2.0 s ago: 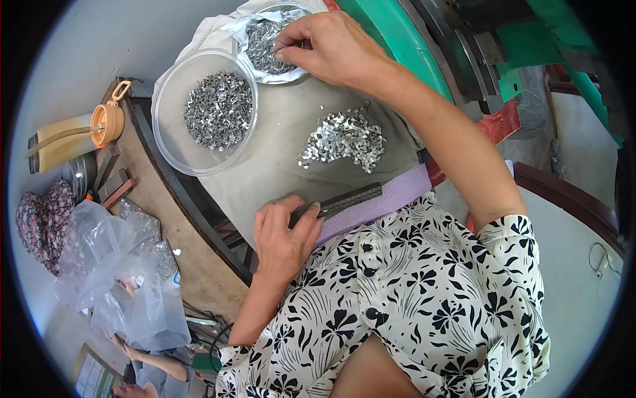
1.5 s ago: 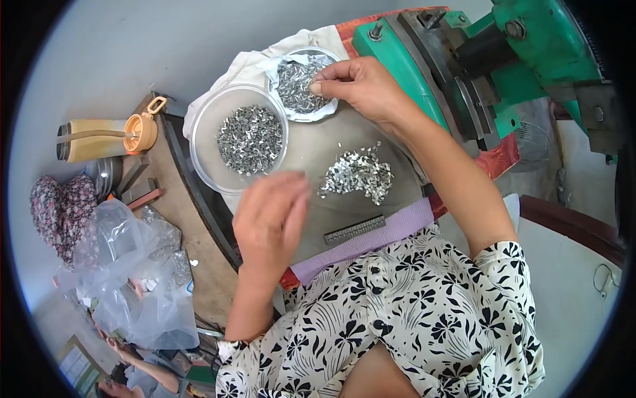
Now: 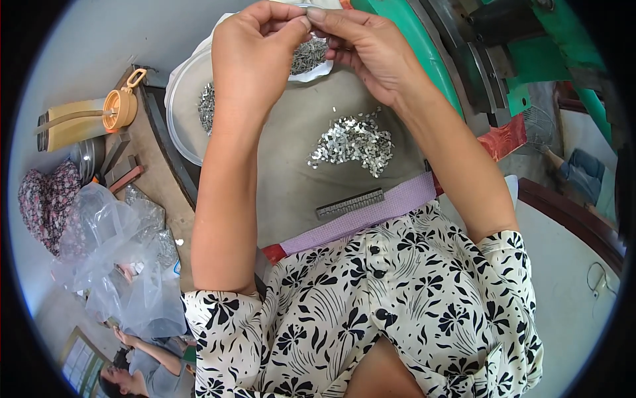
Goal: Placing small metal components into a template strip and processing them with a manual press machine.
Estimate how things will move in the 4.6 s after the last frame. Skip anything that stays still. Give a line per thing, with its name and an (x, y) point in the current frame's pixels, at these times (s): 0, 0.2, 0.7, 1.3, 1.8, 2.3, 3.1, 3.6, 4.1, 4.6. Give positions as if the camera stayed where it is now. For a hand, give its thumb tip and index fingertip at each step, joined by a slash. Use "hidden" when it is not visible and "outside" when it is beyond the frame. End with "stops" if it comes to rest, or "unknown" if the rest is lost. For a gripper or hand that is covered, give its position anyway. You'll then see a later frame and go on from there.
thin metal pin: (305, 13) (311, 12) (301, 29) (337, 173) (335, 168) (335, 177) hidden hidden hidden hidden
left hand: (295, 23)/(294, 22) (299, 18)/(301, 13) (289, 46)/(283, 32) (318, 213)/(311, 194) (326, 208)/(316, 189) (333, 192)/(330, 182) (315, 217)/(308, 204) (325, 223)/(315, 213) stops
right hand: (307, 19)/(300, 29) (312, 11)/(303, 22) (312, 31)/(321, 38) (347, 174)/(343, 166) (340, 172)/(343, 171) (335, 176)/(341, 181) (350, 183)/(352, 176) (330, 203)/(333, 196) stops

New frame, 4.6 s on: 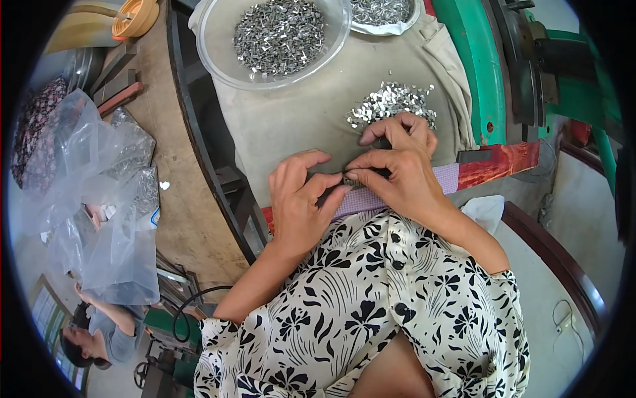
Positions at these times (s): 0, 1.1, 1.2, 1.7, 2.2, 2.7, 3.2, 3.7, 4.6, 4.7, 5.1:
dark metal template strip: (353, 181) (353, 181) (353, 181) (353, 181) (353, 181) (353, 181) (353, 181) (353, 181) (353, 181) (353, 181) (382, 181)
left hand: (341, 192)/(334, 181) (332, 192)/(330, 181) (332, 192)/(330, 182) (332, 187)/(329, 180) (336, 181)/(332, 176) (339, 178)/(334, 171) (341, 180)/(336, 172) (335, 184)/(332, 174) (327, 197)/(329, 176) (327, 198)/(329, 177) (338, 199)/(341, 181)
right hand: (354, 178)/(355, 167) (355, 179)/(358, 170) (352, 179)/(356, 168) (364, 177)/(362, 169) (362, 180)/(363, 170) (368, 178)/(372, 167) (374, 176)/(375, 168) (373, 179)/(372, 169) (389, 174)/(388, 165) (393, 173)/(393, 164) (391, 148)/(391, 136)

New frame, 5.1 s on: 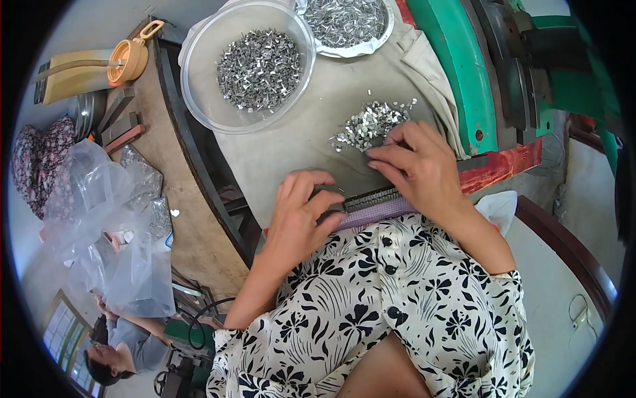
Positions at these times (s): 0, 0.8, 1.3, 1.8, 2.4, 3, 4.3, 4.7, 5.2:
left hand: (334, 216)/(335, 200) (326, 193)/(324, 185) (318, 189)/(315, 180) (329, 198)/(326, 192) (332, 181)/(328, 174) (326, 183)/(322, 175) (343, 160)/(339, 153) (340, 163)/(338, 154) (362, 142)/(355, 135)
right hand: (380, 165)/(379, 154) (356, 199)/(356, 193) (356, 202)/(356, 193) (384, 166)/(384, 157) (388, 171)/(391, 165) (393, 189)/(395, 180) (397, 190)/(401, 180) (396, 173)/(396, 162) (394, 153)/(397, 145)

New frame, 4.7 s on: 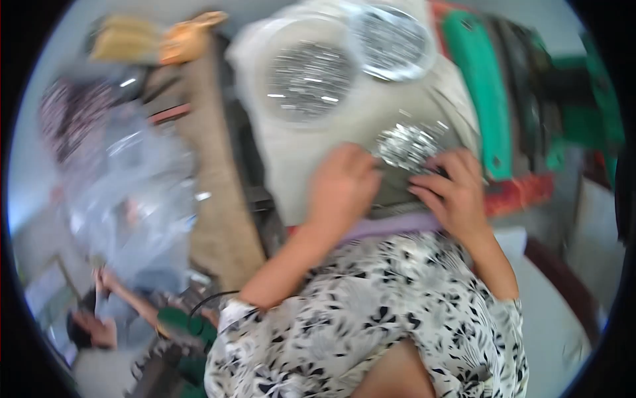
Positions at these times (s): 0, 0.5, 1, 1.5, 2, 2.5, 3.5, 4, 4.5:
dark metal template strip: (397, 209) (397, 209) (397, 209) (399, 209) (399, 211) (395, 215) (380, 215) stops
left hand: (372, 175)/(372, 167) (394, 161)/(389, 153) (359, 183)/(356, 176) (355, 227)/(351, 213) (359, 225)/(357, 209) (349, 217)/(358, 205) (357, 203)/(360, 195) (339, 208)/(338, 198) (349, 228)/(351, 209)
right hand: (420, 192)/(421, 181) (421, 174)/(424, 167) (414, 181)/(413, 173) (423, 201)/(427, 193) (430, 220)/(433, 205) (411, 188)/(414, 179) (384, 214)/(387, 207) (377, 207)/(373, 202) (377, 209)/(375, 204)

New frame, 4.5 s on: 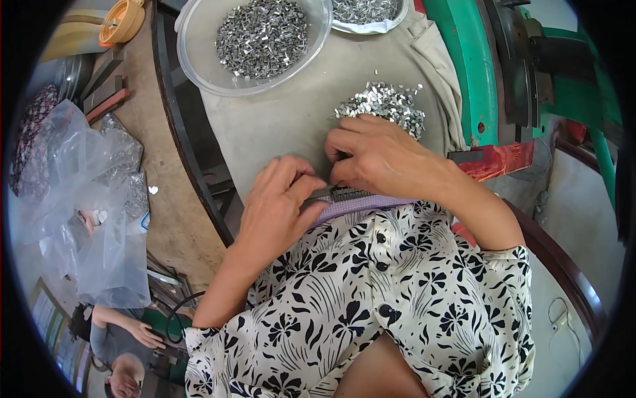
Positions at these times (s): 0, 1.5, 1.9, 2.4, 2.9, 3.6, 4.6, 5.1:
dark metal template strip: (353, 193) (357, 201) (351, 207) (370, 176) (364, 177) stops
left hand: (316, 208)/(315, 187) (332, 217)/(328, 205) (333, 220)/(328, 209) (322, 191)/(324, 176) (312, 180)/(312, 160) (323, 126)/(322, 119) (352, 99)/(353, 91) (353, 100)/(351, 94)
right hand: (346, 183)/(343, 178) (362, 185)/(360, 179) (359, 187)/(364, 183) (416, 154)/(415, 148) (387, 173)/(390, 167) (388, 167)/(391, 157) (384, 94)/(385, 87) (403, 107)/(407, 104)

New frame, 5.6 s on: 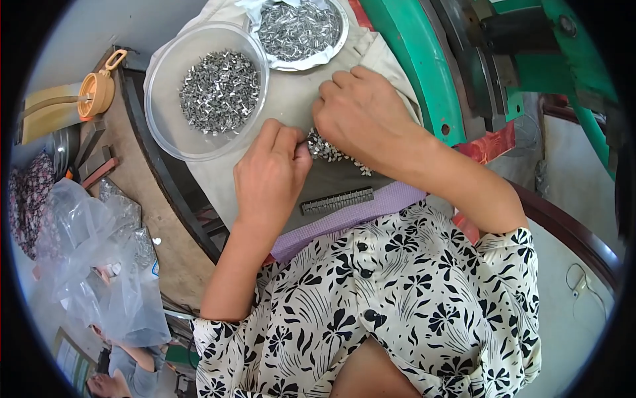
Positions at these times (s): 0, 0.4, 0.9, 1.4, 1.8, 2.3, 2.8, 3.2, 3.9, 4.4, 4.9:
left hand: (299, 147)/(296, 142) (298, 159)/(294, 151) (300, 160)/(296, 147) (299, 168)/(297, 159) (308, 177)/(309, 166) (312, 170)/(310, 166) (326, 161)/(306, 138) (355, 170)/(339, 146) (290, 171)/(280, 151) (280, 186)/(273, 169) (290, 218)/(279, 203)
right hand: (335, 121)/(337, 117) (336, 121)/(340, 112) (379, 165)/(380, 160) (371, 191)/(371, 184) (367, 192)/(366, 182) (350, 174)/(349, 164) (342, 170)/(334, 156) (366, 182)/(364, 173) (376, 189)/(376, 182) (381, 184)/(380, 178) (338, 92)/(340, 83)

